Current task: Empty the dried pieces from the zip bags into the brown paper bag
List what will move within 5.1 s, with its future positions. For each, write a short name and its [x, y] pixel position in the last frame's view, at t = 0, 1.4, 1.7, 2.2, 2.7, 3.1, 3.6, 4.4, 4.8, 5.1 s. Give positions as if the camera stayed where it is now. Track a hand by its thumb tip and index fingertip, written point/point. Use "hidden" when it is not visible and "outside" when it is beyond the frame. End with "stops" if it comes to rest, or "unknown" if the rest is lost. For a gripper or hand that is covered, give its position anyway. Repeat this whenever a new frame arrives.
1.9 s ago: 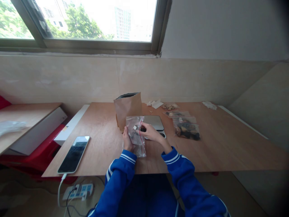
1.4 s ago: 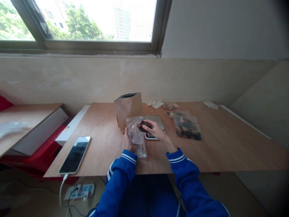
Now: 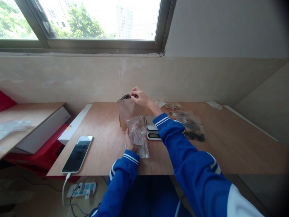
clear zip bag: [136, 131] [139, 133] [136, 130] [135, 131] [137, 131] [150, 136] [151, 134] [142, 143] [139, 143] [141, 144]
clear zip bag: [194, 131] [194, 131] [194, 131] [194, 131] [194, 131] [194, 131] [194, 131] [194, 130] [195, 131] [186, 143]
small dark dried piece: hidden hidden [141, 111] [132, 94] hidden hidden hidden hidden hidden hidden
left hand: [129, 128]/[135, 125] [130, 127]/[134, 123] [127, 127]/[133, 123] [127, 128]/[132, 124] [128, 127]/[133, 124] [139, 129]/[141, 132] [137, 130]/[140, 134] [139, 139]/[135, 132] [145, 144]/[142, 135] [156, 143]/[155, 132]
right hand: [131, 97]/[129, 98] [135, 136]/[134, 136] [140, 111]/[141, 111] [131, 94]/[129, 94] [143, 101]/[139, 101] [156, 122]/[151, 126] [158, 130]/[152, 129] [181, 135]/[186, 130] [189, 136]/[192, 133] [197, 139]/[190, 134]

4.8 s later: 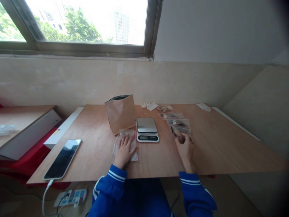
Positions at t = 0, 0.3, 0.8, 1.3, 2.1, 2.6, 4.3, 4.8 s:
clear zip bag: [182, 133] [169, 144] [144, 148] [139, 143] [136, 145] [145, 148] [126, 137] [125, 137]
left hand: [134, 146]/[133, 137] [143, 145]/[143, 134] [148, 147]/[147, 149] [145, 144]/[147, 150] [141, 145]/[142, 152] [148, 152]/[146, 159] [122, 132]/[127, 130] unknown
right hand: [177, 137]/[180, 134] [181, 140]/[175, 136] [157, 144]/[156, 141] [146, 149]/[144, 149] [159, 145]/[154, 147] [153, 146]/[151, 149] [125, 136]/[124, 130] [126, 138]/[128, 133]

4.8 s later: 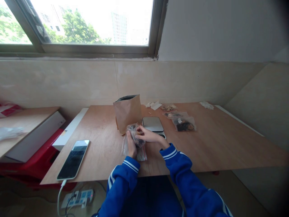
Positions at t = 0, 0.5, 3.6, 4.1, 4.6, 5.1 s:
right hand: [135, 137]/[136, 132] [134, 135]/[133, 127] [134, 128]/[134, 131] [137, 144]/[135, 139] unknown

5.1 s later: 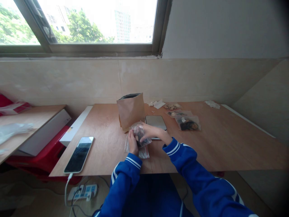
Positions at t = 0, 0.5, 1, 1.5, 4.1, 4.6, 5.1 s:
dark dried pieces: hidden hidden [139, 129] [140, 104] hidden hidden hidden
right hand: [140, 143]/[136, 131] [139, 142]/[138, 135] [135, 135]/[136, 131] [138, 102]/[140, 99] [144, 132]/[142, 131] [138, 145]/[137, 137] [139, 144]/[136, 141]

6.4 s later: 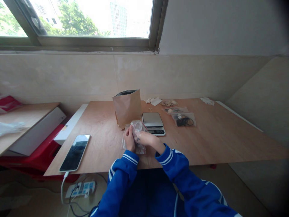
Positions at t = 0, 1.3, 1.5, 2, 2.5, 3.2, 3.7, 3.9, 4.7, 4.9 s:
clear zip bag: [137, 133] [132, 133] [132, 133] [134, 132] [134, 133] [138, 135] [135, 134] [137, 134] [136, 138] [133, 139]
dark dried pieces: [138, 136] [138, 118] [136, 95] [122, 91] [122, 94] hidden hidden hidden hidden hidden
left hand: [132, 127]/[134, 127] [123, 128]/[126, 129] [124, 128]/[127, 130] [126, 127]/[129, 130] [126, 128]/[129, 131] [129, 128]/[132, 129] [125, 126]/[128, 130] [127, 126]/[129, 130] [128, 131]/[132, 126] [123, 132]/[128, 128]
right hand: [135, 138]/[134, 139] [137, 113]/[137, 116] [136, 89]/[135, 92] [122, 89]/[120, 90] [122, 93]/[125, 95] [139, 119]/[138, 119] [159, 120]/[156, 123] [158, 124]/[153, 127] [176, 124]/[181, 120] [178, 125]/[181, 122]

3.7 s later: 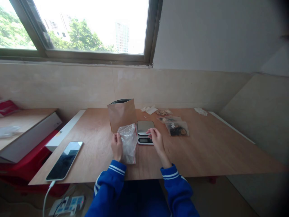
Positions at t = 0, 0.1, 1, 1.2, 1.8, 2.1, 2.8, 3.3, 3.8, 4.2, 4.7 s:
clear zip bag: [128, 142] [129, 142] [130, 146] [126, 147] [124, 148] stops
clear zip bag: [177, 129] [177, 129] [179, 129] [178, 129] [185, 135] [189, 150] [142, 139] [137, 138] [139, 140] [156, 149] [148, 145]
left hand: [118, 133]/[121, 138] [120, 134]/[122, 138] [121, 139]/[126, 134] [117, 139]/[122, 135] [136, 148]/[133, 139] [134, 143]/[133, 137] [145, 144]/[145, 146] [144, 144]/[145, 149] [146, 147]/[146, 153] [142, 149]/[140, 159] [134, 141]/[147, 144]
right hand: [151, 128]/[149, 131] [150, 133]/[145, 136] [170, 134]/[175, 129] [172, 134]/[175, 131] [188, 133]/[188, 134] [204, 148]/[204, 151] [149, 145]/[152, 139] [146, 146]/[142, 147] [149, 147]/[147, 149] [167, 144]/[169, 149] [163, 143]/[160, 145]

